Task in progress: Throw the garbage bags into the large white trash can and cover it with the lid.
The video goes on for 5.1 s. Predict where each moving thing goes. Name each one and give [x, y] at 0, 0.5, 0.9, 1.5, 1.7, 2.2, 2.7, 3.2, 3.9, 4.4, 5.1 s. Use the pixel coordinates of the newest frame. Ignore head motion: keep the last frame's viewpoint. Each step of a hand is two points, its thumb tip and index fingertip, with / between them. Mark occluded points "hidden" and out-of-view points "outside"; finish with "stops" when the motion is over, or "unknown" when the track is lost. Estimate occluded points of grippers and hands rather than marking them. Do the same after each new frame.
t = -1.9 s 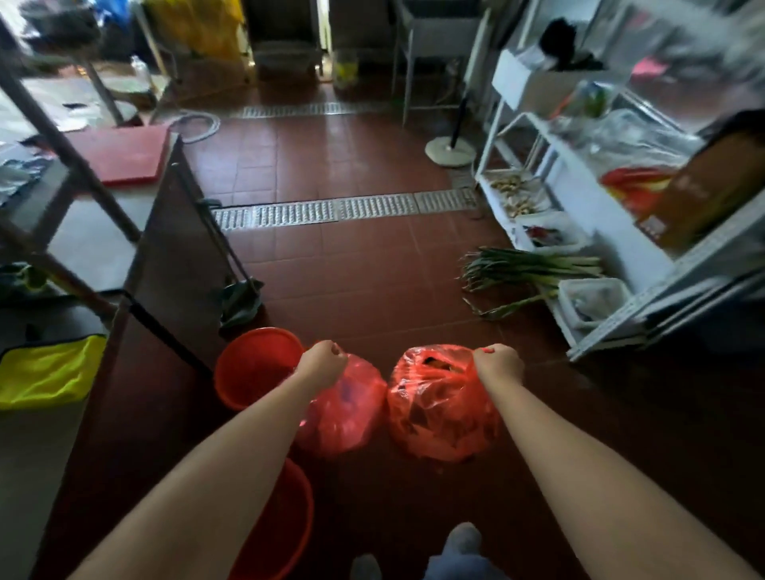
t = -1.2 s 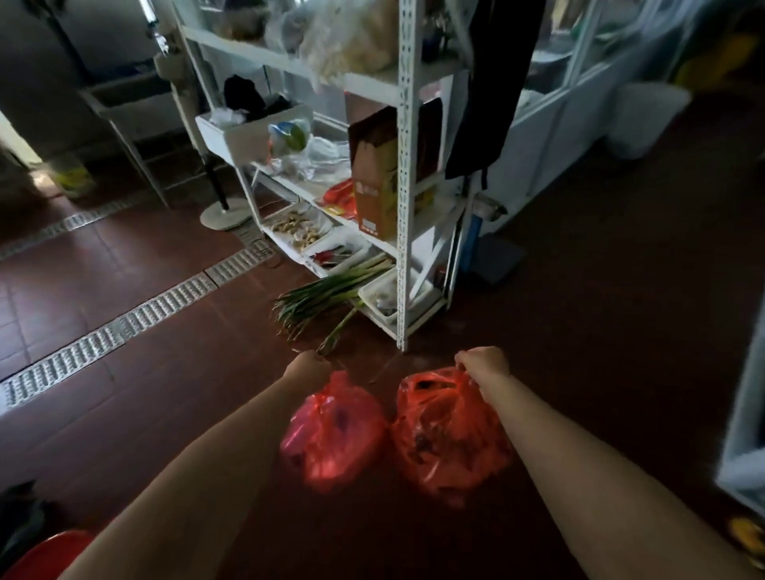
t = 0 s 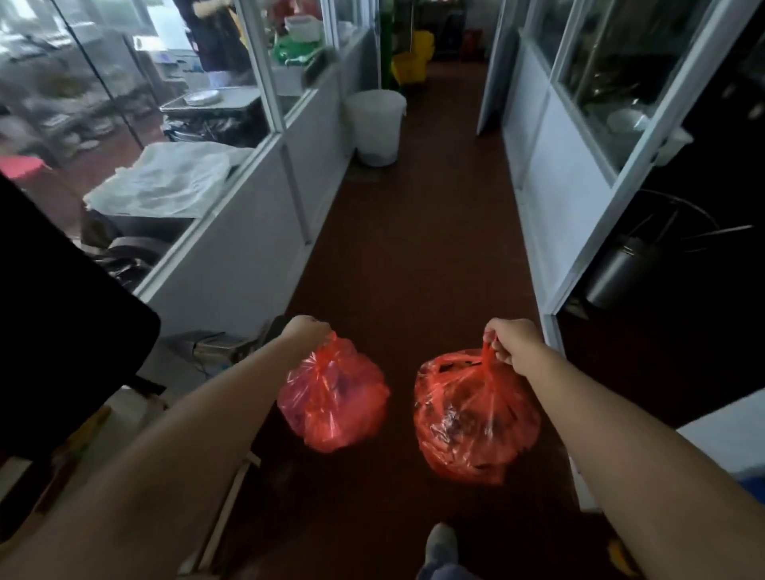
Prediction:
pinkish-red garbage bag: [335, 397] [399, 267] [406, 204] [434, 132] [437, 126] [443, 99] [453, 73] [448, 72] [444, 60] [430, 80] [415, 116]
orange-red garbage bag with dark scraps: [476, 415] [485, 258] [480, 190] [488, 124] [490, 113] [487, 83] [488, 67] [473, 57] [457, 56] [434, 71] [418, 109]
left hand: [328, 332]/[328, 337] [390, 204]/[390, 207] [408, 157]/[409, 158] [429, 99]/[428, 99] [432, 89]/[430, 90] [443, 72]/[441, 74] [446, 52]/[446, 51] [444, 57]/[444, 57] [436, 50]/[437, 51] [425, 74]/[427, 76] [416, 113]/[418, 113]
right hand: [488, 333]/[483, 338] [499, 206]/[494, 209] [495, 147]/[491, 149] [492, 94]/[490, 95] [493, 83]/[490, 84] [494, 60]/[492, 60] [486, 47]/[484, 47] [475, 40]/[474, 43] [449, 46]/[450, 46] [434, 63]/[435, 62] [421, 105]/[421, 105]

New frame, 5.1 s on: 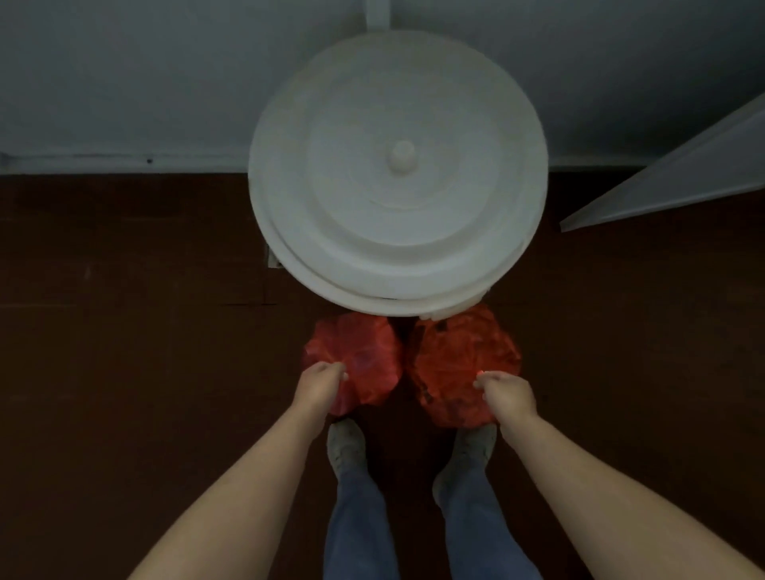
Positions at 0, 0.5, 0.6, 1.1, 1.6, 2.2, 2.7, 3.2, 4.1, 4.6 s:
orange-red garbage bag with dark scraps: [464, 365] [463, 360] [464, 362] [474, 362] [474, 362] [474, 362] [474, 362] [472, 359] [472, 371] [639, 376]
round white trash can lid: [400, 165] [400, 165] [400, 165] [400, 165] [400, 165] [390, 176] [319, 240] [330, 236] [304, 248] [210, 269]
left hand: [343, 369]/[347, 376] [356, 366]/[358, 369] [353, 370]/[352, 369] [340, 304]/[347, 313] [404, 170]/[389, 155] [408, 168]/[379, 146] [343, 231]/[312, 220] [349, 233]/[316, 217] [324, 241]/[295, 228] [256, 232]/[223, 218]
right hand: [478, 377]/[472, 380] [488, 375]/[484, 366] [489, 374]/[486, 365] [524, 312]/[519, 299] [510, 219]/[502, 211] [566, 283]/[558, 274] [503, 390]/[506, 368] [466, 413]/[466, 391] [508, 396]/[502, 383] outside

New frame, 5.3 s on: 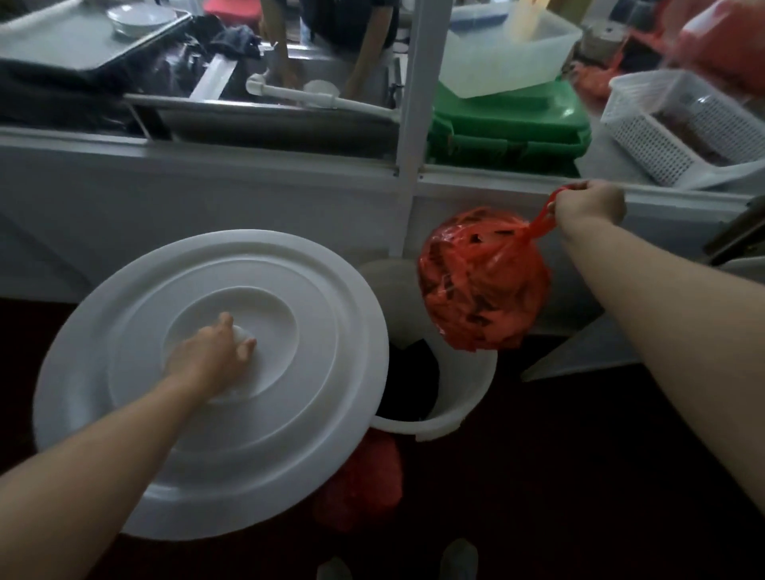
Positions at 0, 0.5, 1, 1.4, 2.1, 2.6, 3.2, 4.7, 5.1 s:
pinkish-red garbage bag: [362, 483] [362, 483] [362, 483] [362, 483] [351, 477] [341, 477] [256, 445] [431, 343] [464, 321]
orange-red garbage bag with dark scraps: [483, 280] [392, 364] [383, 375] [385, 371] [385, 371] [385, 371] [385, 371] hidden hidden
round white trash can lid: [218, 365] [197, 428] [177, 499] outside outside outside outside [295, 386] [358, 351]
left hand: [250, 339]/[227, 338] [217, 405]/[197, 412] [194, 475]/[174, 486] [153, 565]/outside outside outside outside [316, 362]/[301, 361] [376, 332]/[361, 325]
right hand: [563, 200]/[553, 195] [425, 303]/[415, 293] [383, 352]/[379, 351] [313, 428]/[313, 425] [358, 481]/[358, 468] [349, 465]/[344, 463] [266, 401]/[259, 402] [458, 329]/[453, 325] [479, 316]/[473, 321]

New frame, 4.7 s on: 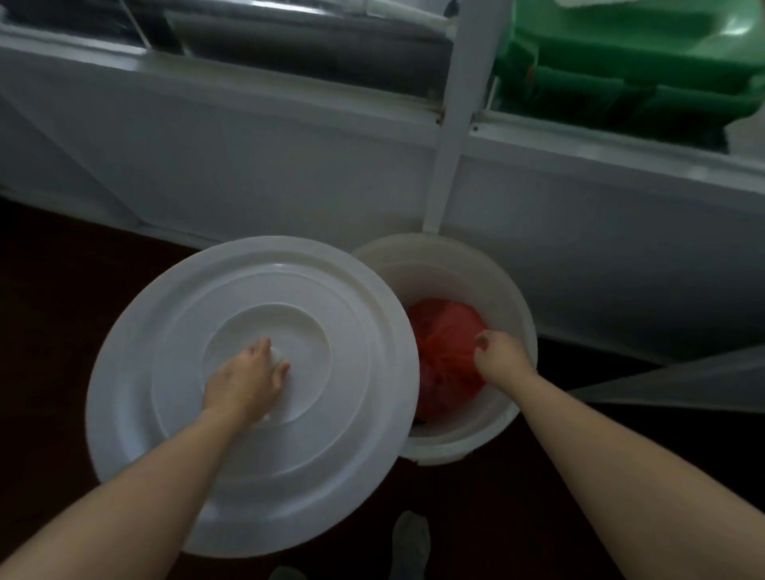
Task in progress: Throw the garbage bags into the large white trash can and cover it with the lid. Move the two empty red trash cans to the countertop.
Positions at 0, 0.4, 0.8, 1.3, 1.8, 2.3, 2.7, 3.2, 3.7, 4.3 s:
pinkish-red garbage bag: [445, 356] [494, 337] hidden hidden hidden hidden hidden hidden hidden hidden
round white trash can lid: [258, 383] [349, 350] [406, 331] [418, 335] [417, 337] [406, 320] [406, 320] [406, 320] hidden hidden
left hand: [288, 358]/[270, 354] [375, 330]/[360, 317] [425, 318]/[414, 299] [435, 331]/[423, 312] [431, 330]/[419, 311] [409, 318]/[391, 303] [232, 316]/[215, 305] outside outside outside
right hand: [482, 348]/[478, 340] [517, 336]/[508, 340] [527, 335]/[524, 330] [520, 345]/[515, 339] [508, 345]/[502, 341] [494, 319]/[489, 316] [327, 302]/[330, 303] outside outside outside

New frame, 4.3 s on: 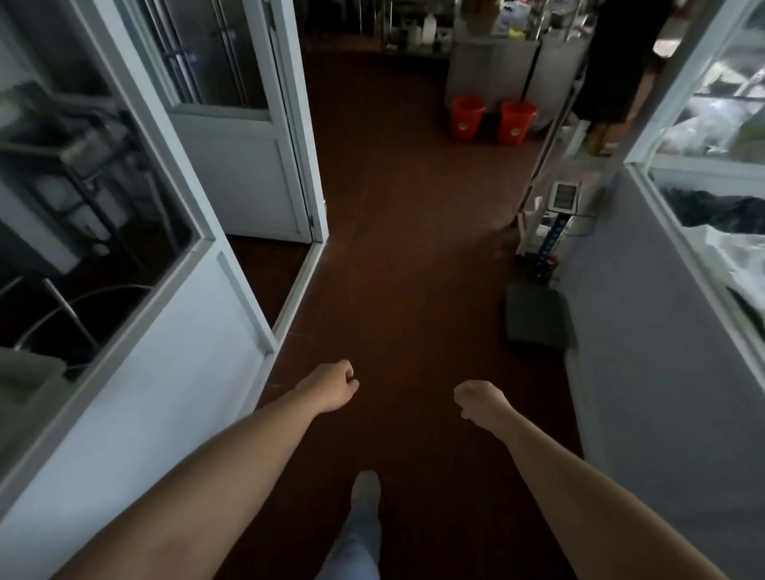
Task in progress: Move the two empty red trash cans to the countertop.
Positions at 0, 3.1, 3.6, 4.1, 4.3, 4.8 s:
left hand: [358, 380]/[352, 375] [473, 32]/[472, 35] [479, 26]/[478, 29] [472, 29]/[470, 32] [471, 35]/[470, 38] [460, 70]/[460, 75]

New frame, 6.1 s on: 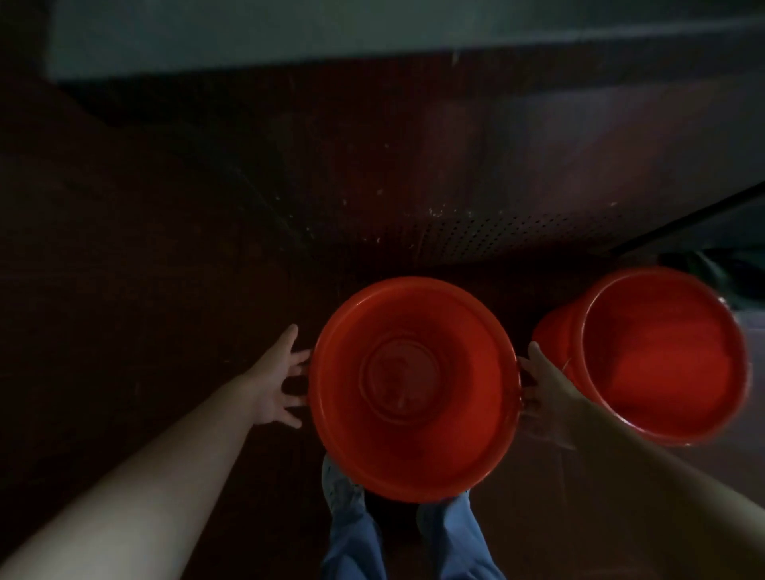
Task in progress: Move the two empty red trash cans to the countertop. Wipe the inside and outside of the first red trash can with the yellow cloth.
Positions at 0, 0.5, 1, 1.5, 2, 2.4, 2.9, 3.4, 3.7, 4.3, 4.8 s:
red plastic trash bucket: [414, 387] [424, 484] hidden hidden hidden hidden hidden hidden hidden hidden hidden
left hand: [292, 330]/[307, 358] outside/[127, 425] unknown
right hand: [535, 345]/[515, 364] outside/[717, 435] unknown

